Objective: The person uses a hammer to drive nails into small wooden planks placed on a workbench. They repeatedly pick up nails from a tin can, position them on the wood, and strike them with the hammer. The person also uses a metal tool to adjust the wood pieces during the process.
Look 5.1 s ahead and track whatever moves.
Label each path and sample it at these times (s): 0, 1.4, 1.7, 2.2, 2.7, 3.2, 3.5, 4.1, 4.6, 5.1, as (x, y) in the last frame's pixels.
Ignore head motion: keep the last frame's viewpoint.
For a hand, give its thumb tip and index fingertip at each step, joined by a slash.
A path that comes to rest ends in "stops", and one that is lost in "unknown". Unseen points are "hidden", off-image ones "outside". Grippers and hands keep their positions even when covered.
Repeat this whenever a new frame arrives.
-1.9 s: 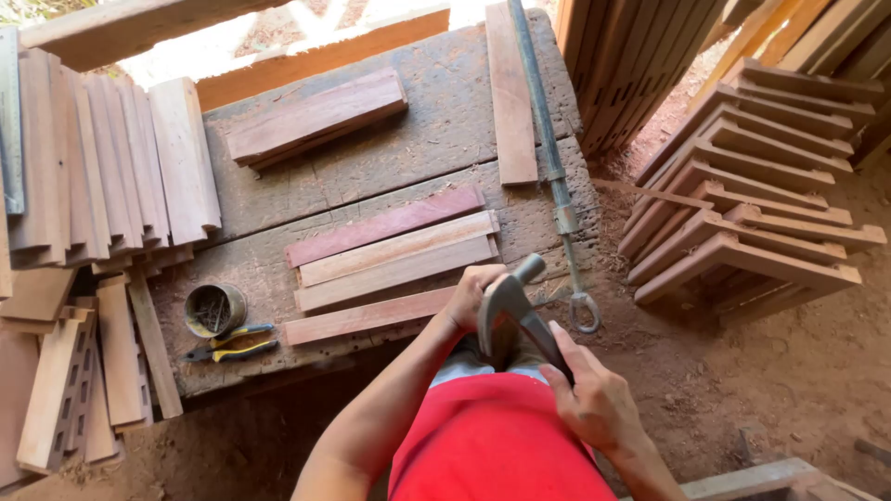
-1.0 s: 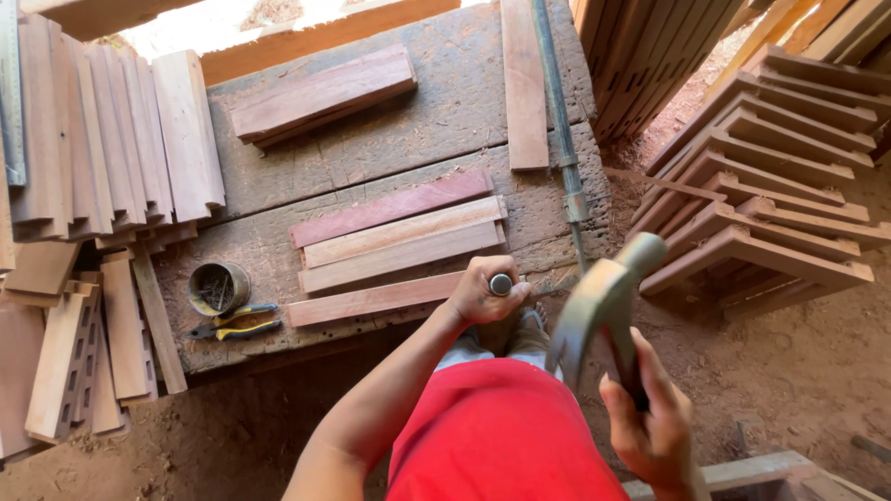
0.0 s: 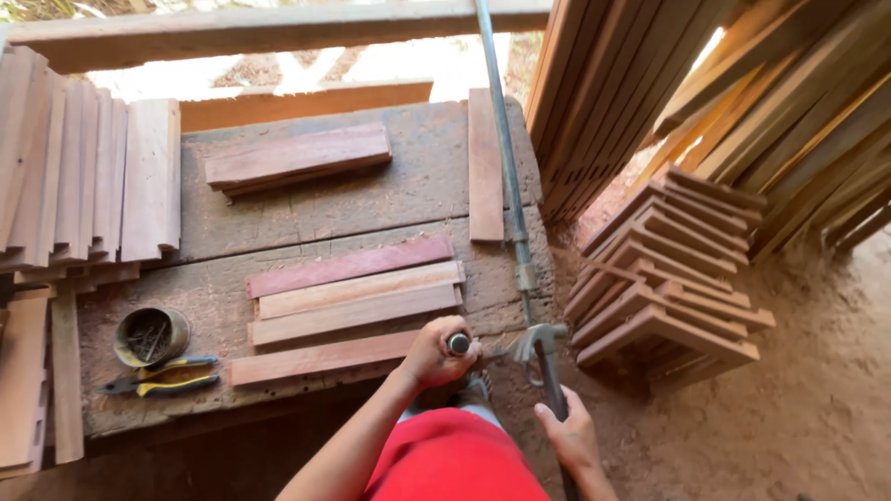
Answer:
steel claw hammer: (553, 390) (545, 282) stops
black-handled chisel: (458, 344) (457, 342) (467, 351) (499, 376) (498, 383) (492, 381) (483, 377) (481, 386) (491, 368) (516, 352)
reddish-orange wooden plank: (334, 358) (334, 358) (334, 358) (343, 346) (352, 347) (356, 336) (356, 328) (358, 319) (363, 324) (380, 340)
left hand: (474, 349)/(465, 346) (474, 347)/(466, 347) (476, 364)/(472, 350) (418, 358)/(405, 324) (430, 349)/(417, 321) (432, 346)/(418, 317) (431, 345)/(418, 316) (426, 345)/(416, 316) (428, 355)/(419, 324) (296, 314)/(271, 310)
right hand: (542, 411)/(553, 390) (550, 316)/(556, 288) (523, 334)/(505, 304) (527, 404)/(511, 381) (511, 430)/(513, 391) (500, 419)/(503, 387) (484, 416)/(493, 387) (479, 427)/(491, 396) (491, 409)/(502, 381) (502, 393)/(509, 383)

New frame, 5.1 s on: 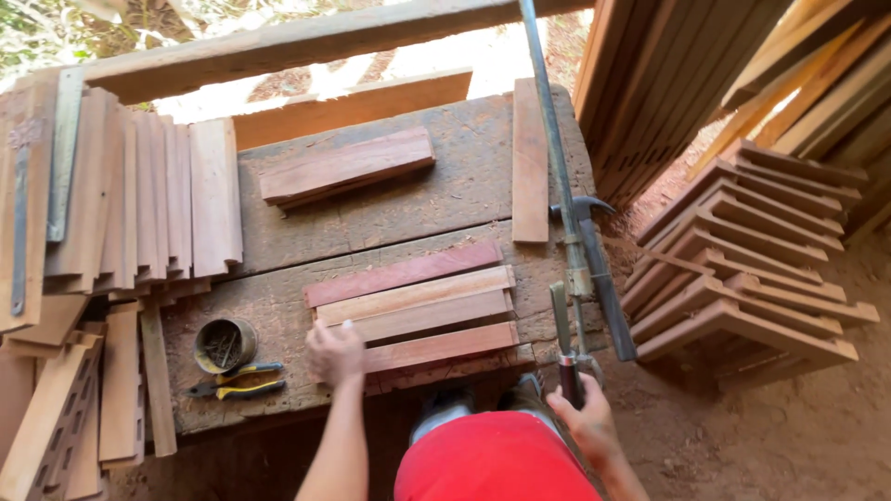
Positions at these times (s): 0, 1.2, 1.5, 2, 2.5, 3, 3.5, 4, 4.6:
black-handled chisel: (567, 356) (564, 291) (567, 292) (564, 300) (574, 297) (586, 292) (550, 310) (520, 306) (469, 358)
pale tan wooden plank with tenons: (418, 320) (415, 325) (414, 329) (419, 340) (420, 342) (423, 346) (422, 370) (421, 328) (415, 324)
left hand: (344, 323)/(321, 320) (316, 337)/(310, 355) (304, 340)/(297, 355) (319, 353)/(324, 355) (317, 352)/(325, 359) (306, 363)/(317, 373) (327, 389)/(332, 420) (328, 327)/(311, 350) (469, 342)/(476, 333)
right hand: (554, 399)/(561, 388) (528, 323)/(534, 305) (535, 324)/(539, 304) (530, 340)/(534, 310) (542, 332)/(543, 312) (555, 321)/(554, 306) (531, 345)/(532, 325) (512, 337)/(516, 333) (530, 350)/(525, 381)

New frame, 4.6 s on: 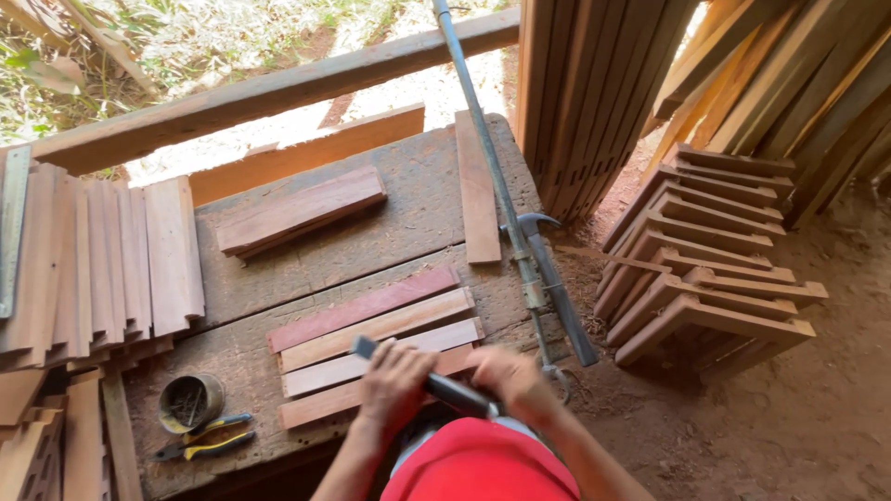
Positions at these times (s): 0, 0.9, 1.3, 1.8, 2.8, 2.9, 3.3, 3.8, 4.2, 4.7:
steel claw hammer: (555, 287) (632, 349) (627, 422) (618, 418) (598, 408) (600, 411) (607, 408) (610, 365) (555, 358) (591, 385)
black-handled chisel: (425, 379) (428, 313) (490, 273) (498, 292) (500, 292) (494, 293) (489, 300) (483, 301) (487, 296) (491, 288)
left hand: (428, 364)/(433, 354) (448, 317)/(438, 298) (522, 278)/(505, 276) (516, 305)/(507, 303) (523, 302)/(510, 299) (517, 306)/(505, 304) (511, 307)/(500, 307) (497, 310)/(494, 308) (504, 305)/(497, 304) (505, 300)/(500, 300)
right hand: (479, 363)/(478, 395) (613, 396)/(629, 381) (611, 433)/(616, 424) (602, 426)/(605, 418) (582, 418)/(584, 414) (584, 421)/(587, 412) (590, 419)/(593, 405) (591, 374)/(617, 339) (548, 380)/(556, 332) (579, 399)/(590, 354)

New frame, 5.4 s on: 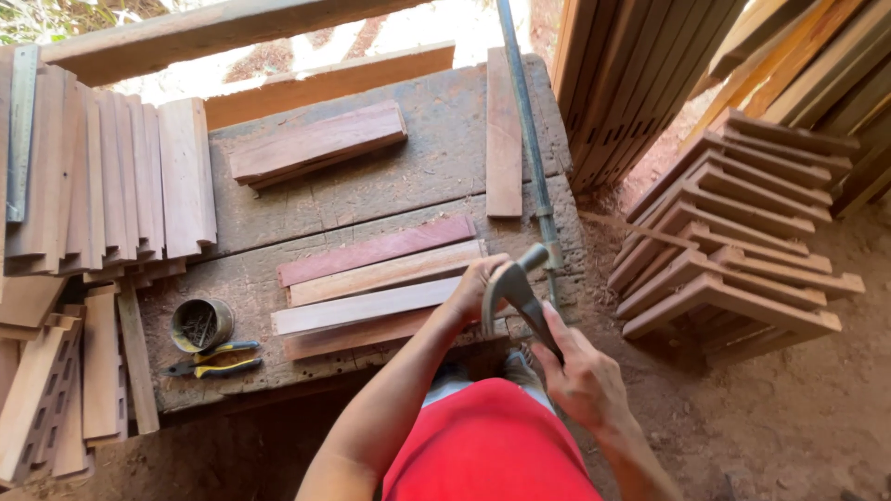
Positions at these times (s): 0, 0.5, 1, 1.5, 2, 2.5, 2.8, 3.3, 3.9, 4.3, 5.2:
steel claw hammer: (546, 334) (575, 370) (572, 318) (584, 323) stops
black-handled chisel: (447, 277) (386, 301) (351, 339) (515, 357) (547, 358) (512, 349) (505, 348) (487, 323) (485, 318) (481, 309) (522, 358)
pale tan wooden plank with tenons: (376, 305) (376, 305) (376, 305) (376, 305) (383, 308) (377, 314) (385, 311) (377, 293) (358, 303) (357, 303) (359, 209)
left hand: (509, 290)/(510, 284) (419, 301)/(406, 305) (379, 333)/(362, 337) (489, 384)/(511, 347) (422, 305)/(400, 287) (417, 300)/(394, 293) (423, 301)/(415, 282) (402, 294)/(398, 267) (384, 295)/(387, 274) (386, 297)/(387, 277) (354, 216)/(353, 200)
right hand: (539, 353)/(546, 305) (559, 372)/(568, 344) (542, 311)/(549, 291) (519, 320)/(517, 299) (542, 380)/(550, 345) (503, 375)/(518, 349) (491, 374)/(506, 348) (481, 363)/(500, 326) (491, 349)/(494, 319) (483, 337)/(489, 308) (498, 383)/(501, 388)

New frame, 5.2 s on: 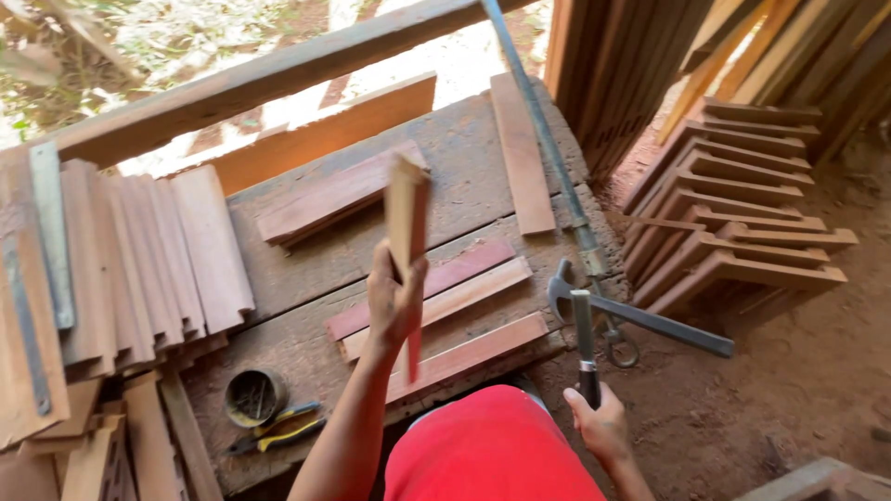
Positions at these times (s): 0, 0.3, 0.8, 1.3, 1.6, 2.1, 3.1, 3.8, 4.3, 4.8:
steel claw hammer: (640, 320) (640, 320) (640, 320) (640, 320) (640, 320) (640, 320) (640, 320) (621, 313) (608, 345) (626, 395)
black-handled chisel: (588, 362) (577, 360) (573, 356) (575, 350) (574, 349) (572, 358) (572, 350) (403, 286) (440, 289) (531, 244)
pale tan wooden plank with tenons: (409, 250) (404, 310) (415, 324) (429, 329) (436, 328) (436, 321) (424, 337) (435, 333) stops
left hand: (423, 261)/(413, 244) (364, 303)/(375, 306) (458, 321)/(430, 288) (446, 336)/(431, 303) (454, 342)/(444, 314) (447, 329)/(447, 305) (451, 336)/(443, 309) (431, 288)/(419, 281) (456, 276)/(439, 263) (557, 254)/(551, 240)
right hand: (572, 392)/(574, 395) (562, 391)/(564, 393) (562, 387)/(564, 396) (568, 385)/(572, 378) (565, 384)/(571, 378) (563, 393)/(568, 389) (566, 384)/(569, 377) (606, 334)/(636, 307) (611, 365)/(612, 343) (609, 405)/(608, 404)

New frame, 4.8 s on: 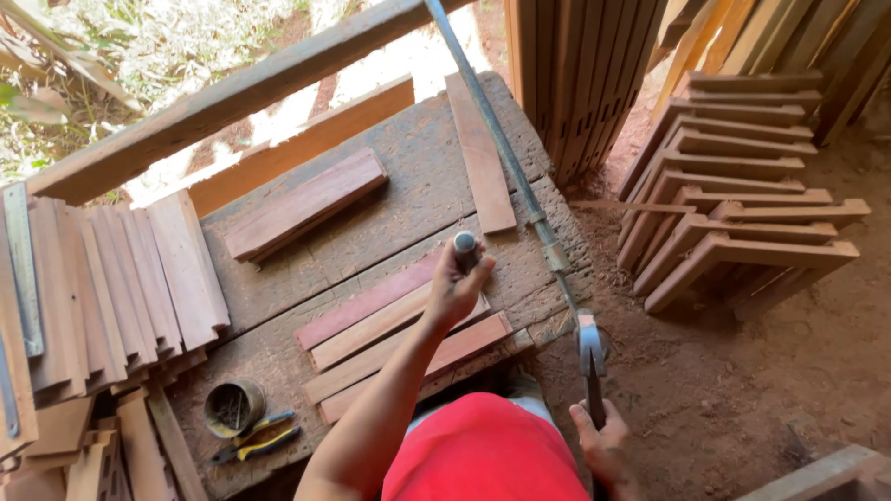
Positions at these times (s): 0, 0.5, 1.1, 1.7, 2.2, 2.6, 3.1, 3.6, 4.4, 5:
steel claw hammer: (596, 399) (614, 409) (565, 398) (560, 396) (561, 392) (562, 393) (564, 394) (573, 369) (536, 347) (597, 383)
black-handled chisel: (465, 253) (455, 234) (438, 247) (472, 248) (476, 265) (478, 272) (479, 280) (476, 279) (481, 278) (484, 277)
left hand: (492, 262)/(487, 247) (480, 255)/(459, 202) (468, 254)/(449, 227) (502, 260)/(490, 220) (510, 271)/(494, 274) (506, 278)/(490, 283) (507, 285)/(491, 289) (503, 284)/(489, 288) (492, 293)/(485, 288) (514, 280)/(504, 286)
right hand: (579, 411)/(580, 409) (606, 424)/(590, 411) (556, 376)/(549, 384) (544, 393)/(545, 380) (549, 392)/(551, 380) (550, 391)/(551, 382) (552, 391)/(551, 382) (562, 368)/(567, 340) (531, 366)/(534, 321) (584, 401)/(602, 362)

